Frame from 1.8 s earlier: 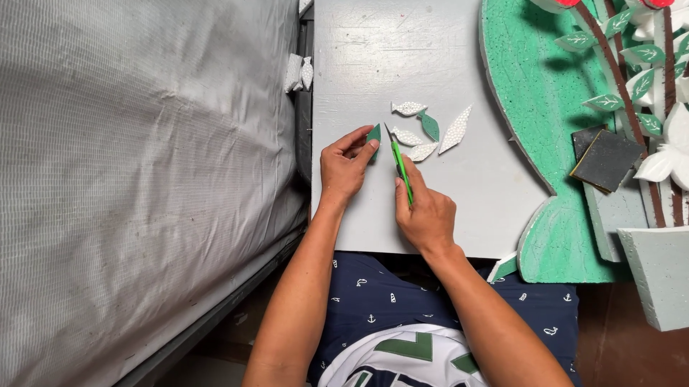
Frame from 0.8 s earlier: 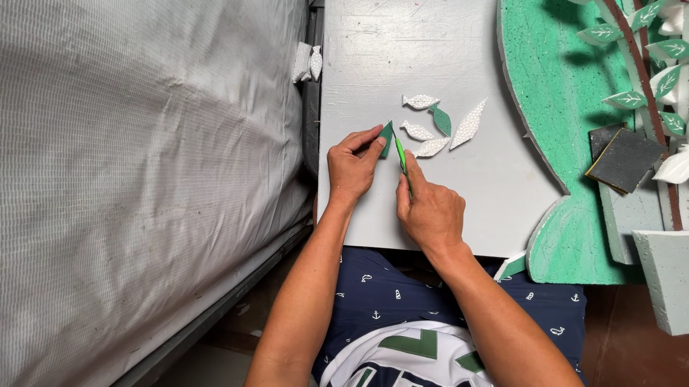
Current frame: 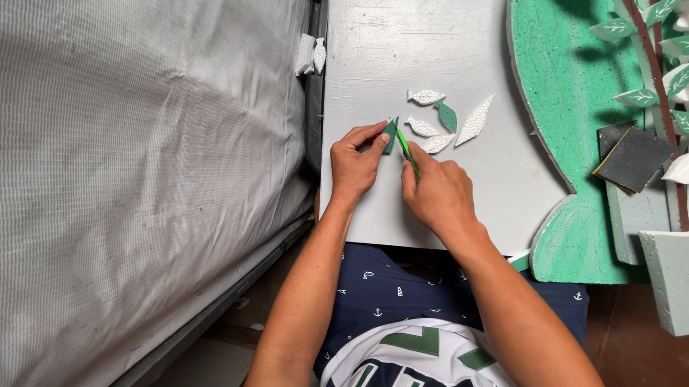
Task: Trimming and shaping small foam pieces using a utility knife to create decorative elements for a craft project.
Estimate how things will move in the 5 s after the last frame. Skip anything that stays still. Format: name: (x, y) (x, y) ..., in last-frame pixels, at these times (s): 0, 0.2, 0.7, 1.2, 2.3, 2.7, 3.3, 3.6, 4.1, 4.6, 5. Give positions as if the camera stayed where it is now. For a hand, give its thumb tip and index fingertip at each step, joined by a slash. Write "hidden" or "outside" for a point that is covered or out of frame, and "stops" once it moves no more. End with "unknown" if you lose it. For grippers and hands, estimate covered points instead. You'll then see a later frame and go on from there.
small green and white foam fish: (390, 135) (389, 135) (393, 120) (392, 121) (391, 119) (392, 118) (378, 120) stops
left hand: (387, 135)/(383, 122) (386, 135)/(383, 122) (390, 122)/(387, 107) (388, 122)/(385, 108) (389, 121)/(385, 107) (390, 123)/(386, 109) (376, 129)/(364, 106) (375, 129)/(370, 113) (377, 128)/(373, 117) stops

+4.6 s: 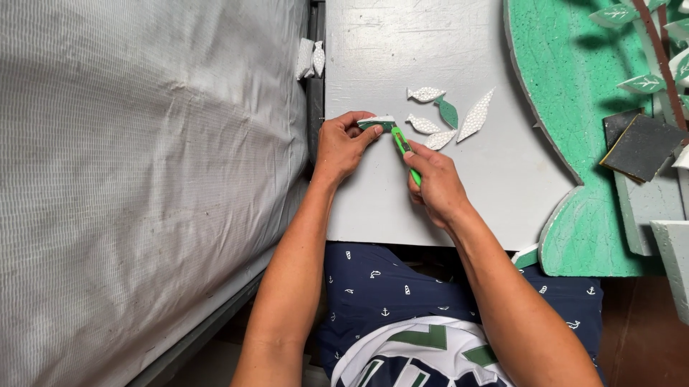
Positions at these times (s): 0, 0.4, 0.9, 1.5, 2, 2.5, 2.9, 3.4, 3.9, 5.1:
green utility knife: (403, 147) (402, 149) (400, 147) (435, 170) (433, 158) (456, 154) (449, 138) (439, 146) (450, 137) outside
small green and white foam fish: (376, 125) (376, 125) (377, 125) (377, 127) (403, 165) (430, 163) (424, 150) (413, 159) (425, 152) outside
left hand: (376, 131)/(372, 120) (377, 129)/(372, 119) (378, 135)/(374, 123) (379, 138)/(370, 116) (334, 174)/(326, 163) (329, 191)/(339, 184) (330, 177)/(342, 175) (329, 182)/(341, 182) (325, 185)/(335, 190) (309, 147)/(307, 126)
right hand: (407, 154)/(399, 141) (406, 158)/(397, 145) (405, 154)/(398, 143) (440, 188)/(431, 168) (415, 173)/(413, 170) (443, 166)/(434, 167) (441, 144)/(426, 152) (430, 153)/(419, 157) (433, 151)/(428, 144) outside

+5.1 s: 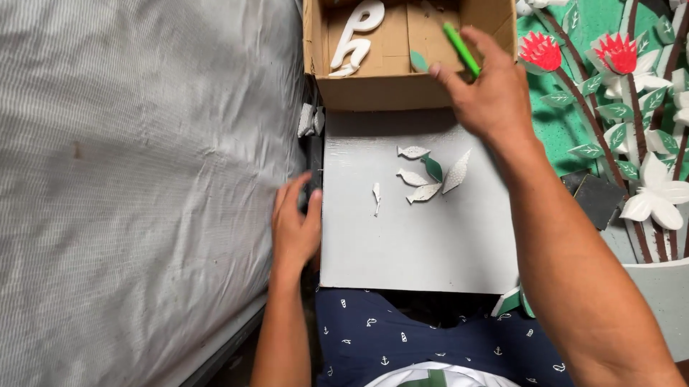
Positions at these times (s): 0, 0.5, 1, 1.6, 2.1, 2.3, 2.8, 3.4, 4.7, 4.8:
green utility knife: (460, 47) (495, 70) (482, 71) (479, 152) (483, 189) (480, 189) (481, 191) (484, 194) (555, 54) (552, 59)
small green and white foam fish: (419, 61) (437, 55) stops
open cardboard box: (409, 48) (419, 32) (421, 36) (413, 43) (413, 43) (413, 43) (413, 43) (413, 43) (447, 14) (447, 19)
left hand: (313, 194)/(311, 175) (323, 107)/(306, 81) (308, 117)/(320, 98) (308, 117)/(313, 102) (311, 143)/(311, 119) (306, 143)/(308, 118) (305, 135)/(305, 100) (302, 146)/(301, 138) (312, 77)/(327, 33) (320, 65)/(329, 39)
right hand: (434, 68)/(464, 29) (468, 74)/(474, 71) (453, 78)/(460, 72) (468, 152)/(478, 131) (477, 187)/(481, 179) (474, 187)/(477, 180) (475, 187)/(476, 183) (476, 188)/(476, 184) (497, 61)/(520, 54) (496, 67)/(521, 55)

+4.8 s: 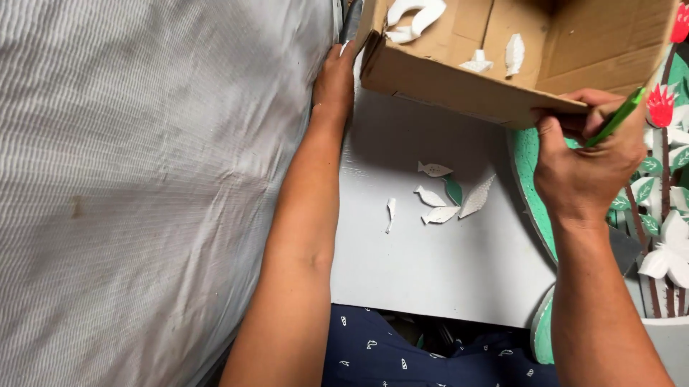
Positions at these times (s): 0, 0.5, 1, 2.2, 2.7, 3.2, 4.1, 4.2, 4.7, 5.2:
green utility knife: (618, 115) (513, 129) (533, 228) (535, 355) (431, 284) (417, 274) (491, 222) (509, 227) (523, 266) (540, 190)
open cardboard box: (511, 54) (460, 86) (556, 140) stops
white foam fish: (431, 197) (431, 197) (431, 197) (431, 197) (431, 197) (431, 197) (431, 197) (431, 197) (439, 210) hidden
green foam fish: (453, 191) (453, 191) (453, 191) (453, 191) (453, 191) (453, 191) (453, 191) (453, 191) (453, 191) (477, 187)
white foam leaf piece: (343, 48) (342, 159) (440, 110) stops
short white foam strip: hidden hidden hidden hidden hidden hidden hidden hidden (541, 202) (523, 203)
left hand: (340, 70)/(354, 44) (354, 179)/(346, 167) (428, 163)/(438, 148) (445, 174)/(442, 154) (356, 161)/(352, 162) (358, 158)/(353, 161) (442, 295)/(446, 265) (451, 254)/(443, 200) (451, 249)/(449, 187) (477, 221)/(484, 188)
right hand: (549, 111)/(584, 105) (483, 137)/(500, 130) (500, 217)/(512, 225) (480, 369)/(511, 373) (399, 326)/(424, 317) (380, 318)/(409, 301) (467, 239)/(481, 226) (478, 237)/(495, 227) (495, 261)/(508, 265) (524, 218)/(546, 206)

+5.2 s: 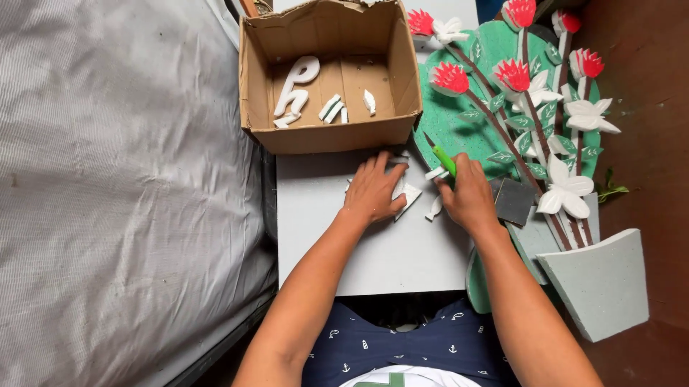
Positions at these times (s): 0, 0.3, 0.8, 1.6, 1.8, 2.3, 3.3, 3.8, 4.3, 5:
green utility knife: (442, 158) (479, 165) (463, 62) (437, 164) (405, 73) (428, 230) (433, 86) (386, 236) (437, 227) (417, 230)
long diamond-shaped foam piece: (381, 249) (381, 249) (381, 249) (381, 249) (381, 249) (381, 249) (381, 249) (381, 249) (398, 234) (380, 244)
white foam fish: (351, 170) (351, 170) (351, 170) (351, 170) (351, 170) (361, 188) (326, 78) (353, 103) (353, 103) hidden
white foam fish: hidden hidden hidden (359, 194) (359, 194) (361, 196) (301, 83) hidden hidden hidden
white foam fish: hidden hidden hidden (350, 220) (350, 220) (350, 220) (350, 220) (352, 224) (355, 198) (354, 98)
green foam fish: (391, 169) (401, 162) (401, 171) (374, 196) (374, 196) (374, 196) (334, 126) hidden hidden hidden
short white foam strip: (435, 173) (456, 177) (416, 80) (348, 79) stops
small white foam fish: (435, 209) (435, 209) (435, 209) (416, 158) (380, 75) (380, 85) stops
left hand: (403, 197)/(403, 168) (393, 186)/(396, 167) (398, 178)/(398, 162) (344, 205)/(340, 191) (361, 214)/(350, 189) (368, 199)/(362, 181) (332, 95)/(320, 71) (363, 237)/(352, 212) (347, 200)/(349, 186) (366, 249)/(379, 222)
right hand: (438, 185)/(450, 170) (448, 180)/(468, 177) (411, 86)/(439, 54) (405, 169)/(415, 162) (363, 99)/(396, 85) (404, 243)/(414, 235) (387, 103)/(425, 94) (372, 260)/(395, 244) (405, 240)/(422, 239) (389, 245)/(408, 242)

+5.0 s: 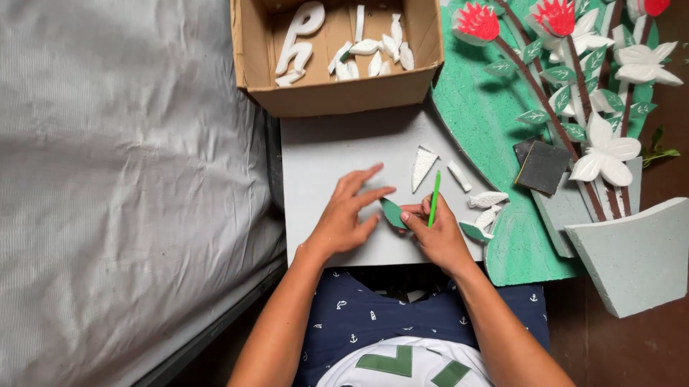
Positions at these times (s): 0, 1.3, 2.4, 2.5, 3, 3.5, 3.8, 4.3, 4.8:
green utility knife: (434, 198) (389, 187) (383, 182) (385, 185) (405, 209) (385, 194) (382, 194) (385, 190) (382, 188)
long diamond-shaped foam piece: (393, 213) (363, 173) (365, 174) (364, 174) (365, 175) (362, 182) stops
left hand: (378, 218)/(392, 190) (371, 179)/(372, 171) (371, 179)/(371, 167) (371, 180)/(371, 168) (372, 182)/(360, 168) (371, 185)/(362, 181) stops
right hand: (403, 214)/(423, 211) (393, 206)/(397, 195) (388, 205)/(392, 195) (389, 207)/(393, 197) (410, 227)/(409, 217) (392, 210)/(388, 194) (390, 207)/(386, 193) (394, 201)/(386, 189) (391, 197)/(382, 186)

